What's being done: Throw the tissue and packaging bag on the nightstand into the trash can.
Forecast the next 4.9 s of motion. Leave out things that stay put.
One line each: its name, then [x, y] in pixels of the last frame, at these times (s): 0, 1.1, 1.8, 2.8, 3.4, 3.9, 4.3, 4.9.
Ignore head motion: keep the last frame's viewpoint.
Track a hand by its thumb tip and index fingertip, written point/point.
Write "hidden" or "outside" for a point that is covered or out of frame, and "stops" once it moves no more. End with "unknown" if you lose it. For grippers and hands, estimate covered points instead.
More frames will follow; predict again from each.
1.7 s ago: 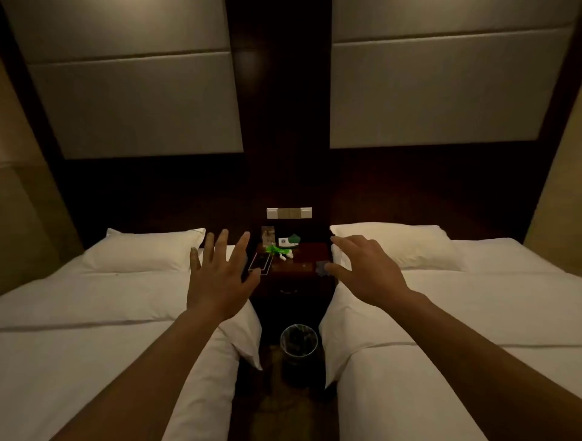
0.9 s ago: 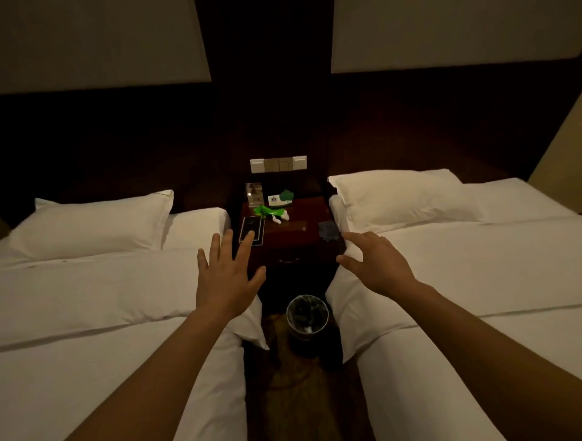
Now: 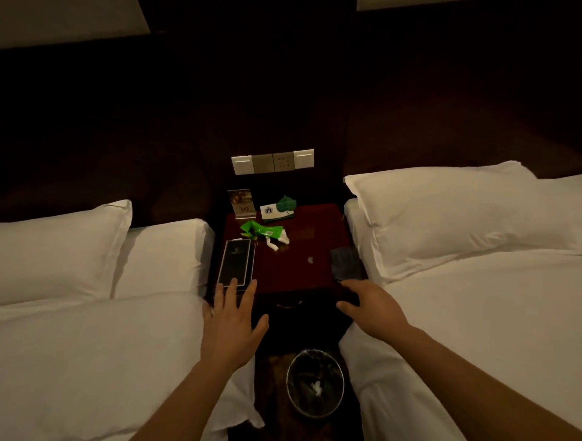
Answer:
crumpled white tissue: [284, 237] [284, 237] [283, 240] [319, 346] [321, 390] [319, 384] stops
left hand: [266, 310]/[251, 277] [280, 278]/[275, 265] [279, 275]/[278, 267] [278, 274]/[276, 266] stops
right hand: [336, 302]/[343, 280] [304, 262]/[307, 254] [283, 237]/[284, 239] [321, 332]/[316, 333] [320, 376]/[323, 373] [300, 300]/[301, 300] [277, 245]/[282, 242] [281, 252]/[281, 253]

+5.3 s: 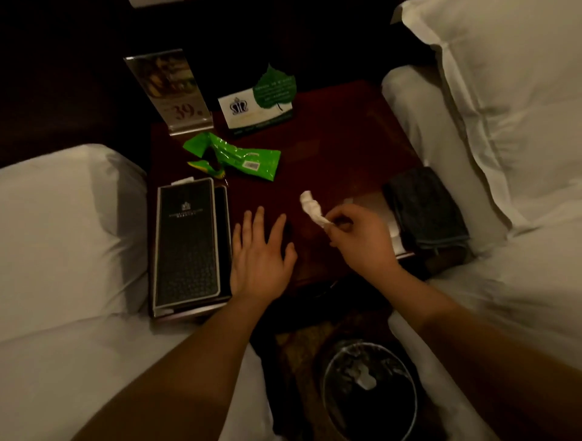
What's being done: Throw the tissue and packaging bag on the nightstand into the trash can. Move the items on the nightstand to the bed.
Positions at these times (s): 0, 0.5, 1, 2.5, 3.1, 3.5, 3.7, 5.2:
twisted white tissue: [313, 209] [377, 376] [357, 369] [357, 369] [357, 369] [357, 369] hidden hidden
green packaging bag: [237, 157] [237, 157] [237, 157] [249, 153] [313, 163] [352, 269] [361, 339] [356, 371]
right hand: [326, 223]/[324, 221] [392, 387]/[394, 393] [383, 351]/[379, 348] [265, 185]/[269, 160] [320, 213]/[331, 185] [360, 325]/[371, 297] [371, 382]/[378, 366] [374, 299]/[371, 283]

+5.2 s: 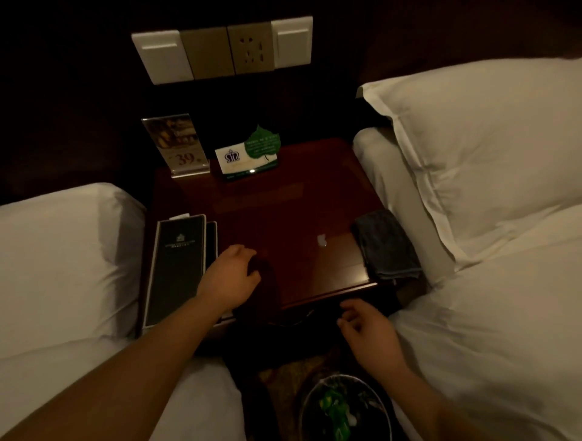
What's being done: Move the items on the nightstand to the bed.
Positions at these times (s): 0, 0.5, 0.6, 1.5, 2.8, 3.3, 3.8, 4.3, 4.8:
black leather folder: [180, 269] [180, 269] [180, 269] [182, 267] [184, 262] [81, 341] outside outside outside
dark gray rag: [387, 246] [387, 246] [376, 233] [372, 262] [350, 248] stops
left hand: [258, 270]/[254, 250] [209, 273]/[199, 251] [207, 277]/[196, 257] [186, 290]/[171, 269] [196, 287]/[186, 286] [116, 356]/[110, 347] outside outside outside
right hand: [339, 322]/[338, 308] [360, 252]/[365, 231] [360, 249]/[374, 222] [368, 259]/[383, 242] [206, 275]/[212, 275] [120, 331]/[126, 300] outside outside outside

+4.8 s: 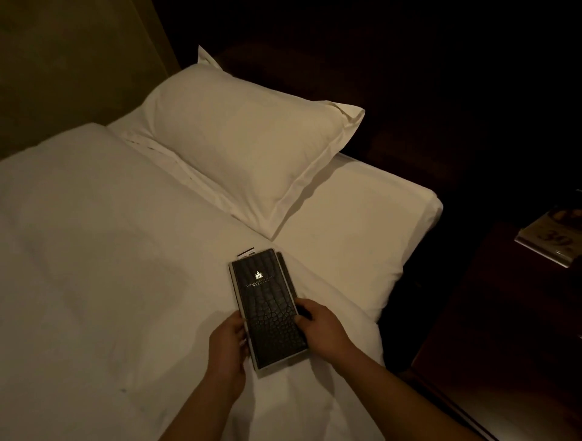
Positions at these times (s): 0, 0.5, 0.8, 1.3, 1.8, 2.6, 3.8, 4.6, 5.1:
acrylic price sign: [554, 236] [554, 236] [554, 236] [554, 236] [567, 231] [570, 229] [522, 238] [182, 316] [145, 299]
white card with green leaf: outside outside outside outside outside outside outside [352, 288] [252, 264]
left hand: [245, 324]/[258, 313] [260, 316]/[264, 300] [376, 311]/[373, 293] [547, 282]/[529, 263] outside/[581, 181] [579, 205]/outside [530, 213]/[550, 211] [137, 313]/[143, 312] [109, 299]/[107, 296]
right hand: [297, 314]/[288, 300] [340, 324]/[337, 315] [453, 331]/[448, 320] outside outside outside outside [396, 303]/[400, 297] [281, 269]/[280, 263]

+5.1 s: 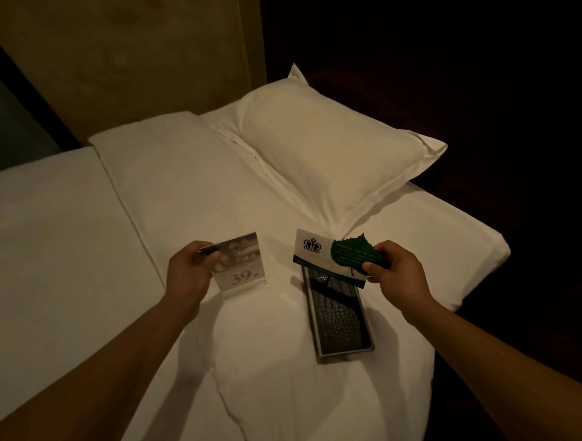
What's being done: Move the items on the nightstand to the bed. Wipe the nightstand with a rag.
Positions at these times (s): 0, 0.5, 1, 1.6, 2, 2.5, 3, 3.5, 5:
white card with green leaf: [335, 257] [299, 220] [292, 233] stops
left hand: [218, 255]/[221, 251] [226, 257]/[228, 251] [223, 238]/[229, 237] [207, 227]/[223, 232] [252, 236]/[247, 217] [398, 273]/[389, 239] outside outside outside
right hand: [366, 266]/[368, 260] [326, 221]/[324, 216] [317, 231]/[315, 226] [318, 232]/[325, 211] [334, 227]/[340, 212] [475, 279]/[479, 252] outside outside outside

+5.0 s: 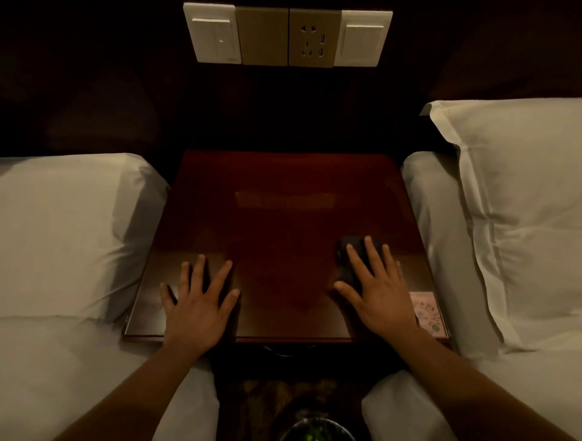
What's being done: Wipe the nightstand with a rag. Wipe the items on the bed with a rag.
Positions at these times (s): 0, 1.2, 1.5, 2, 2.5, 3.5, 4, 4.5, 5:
dark gray rag: [361, 264] [311, 264] [313, 252] [247, 275] [184, 279] [180, 253] [23, 300] outside outside
left hand: [234, 288]/[226, 258] [231, 291]/[225, 262] [230, 293]/[224, 263] [206, 285]/[208, 264] [105, 369]/[115, 346] [82, 284]/[82, 250] [9, 344]/[8, 308] outside outside
right hand: [338, 282]/[350, 246] [330, 242]/[322, 237] [309, 270]/[322, 237] [248, 296]/[257, 264] [198, 300]/[207, 270] [185, 227]/[181, 221] [109, 243]/[109, 239] outside outside

